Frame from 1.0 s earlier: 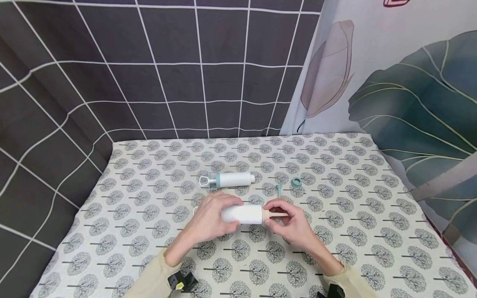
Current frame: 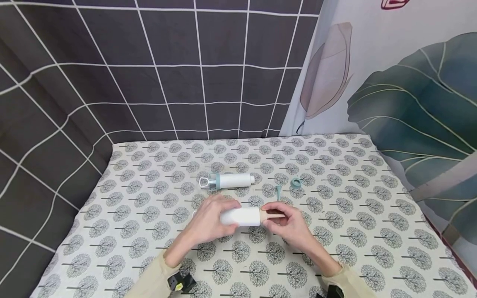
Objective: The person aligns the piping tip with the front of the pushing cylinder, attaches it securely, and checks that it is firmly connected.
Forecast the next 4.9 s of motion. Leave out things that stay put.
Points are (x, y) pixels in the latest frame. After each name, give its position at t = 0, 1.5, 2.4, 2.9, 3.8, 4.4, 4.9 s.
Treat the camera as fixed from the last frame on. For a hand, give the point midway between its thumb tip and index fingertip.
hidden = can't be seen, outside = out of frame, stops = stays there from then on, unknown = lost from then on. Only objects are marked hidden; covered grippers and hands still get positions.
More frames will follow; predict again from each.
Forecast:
white and beige piping syringe: (236, 216) (222, 216) (221, 216) (222, 215) (222, 221) stops
left hand: (241, 220) (228, 218) (224, 217) (225, 217) (242, 193) (257, 186) (274, 187)
right hand: (266, 219) (277, 212) (279, 211) (280, 211) (284, 208) (296, 195) (305, 189)

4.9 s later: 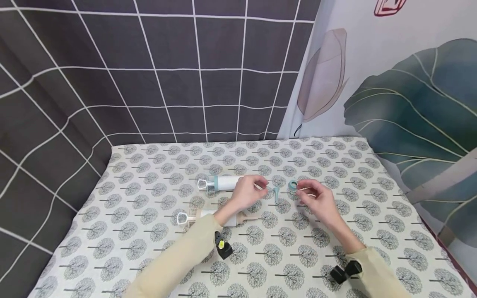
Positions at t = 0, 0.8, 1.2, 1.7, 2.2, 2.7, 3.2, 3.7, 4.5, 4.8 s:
left hand: (271, 189) (278, 189) (278, 189) (281, 190) (281, 190) (281, 192) (279, 194) (279, 195) (275, 194) (271, 193)

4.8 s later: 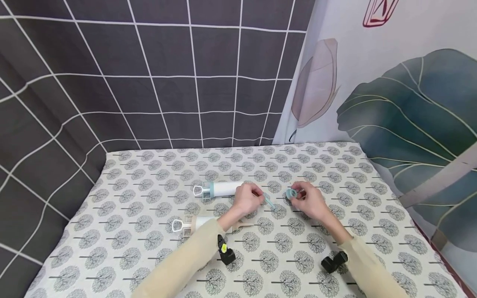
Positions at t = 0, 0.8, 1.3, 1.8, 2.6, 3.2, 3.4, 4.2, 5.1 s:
teal coupler ring: (291, 194) (285, 196) (280, 199) (275, 200) (270, 200) stops
right hand: (296, 196) (288, 201) (284, 204) (279, 206) (274, 205) stops

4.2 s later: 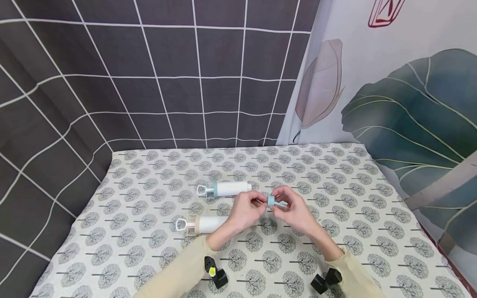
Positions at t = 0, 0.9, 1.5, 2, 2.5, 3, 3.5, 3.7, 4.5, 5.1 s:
left hand: (270, 206) (270, 205) (268, 202) (249, 194) (234, 184) (235, 184) (233, 186) (232, 188) (231, 190) (235, 193)

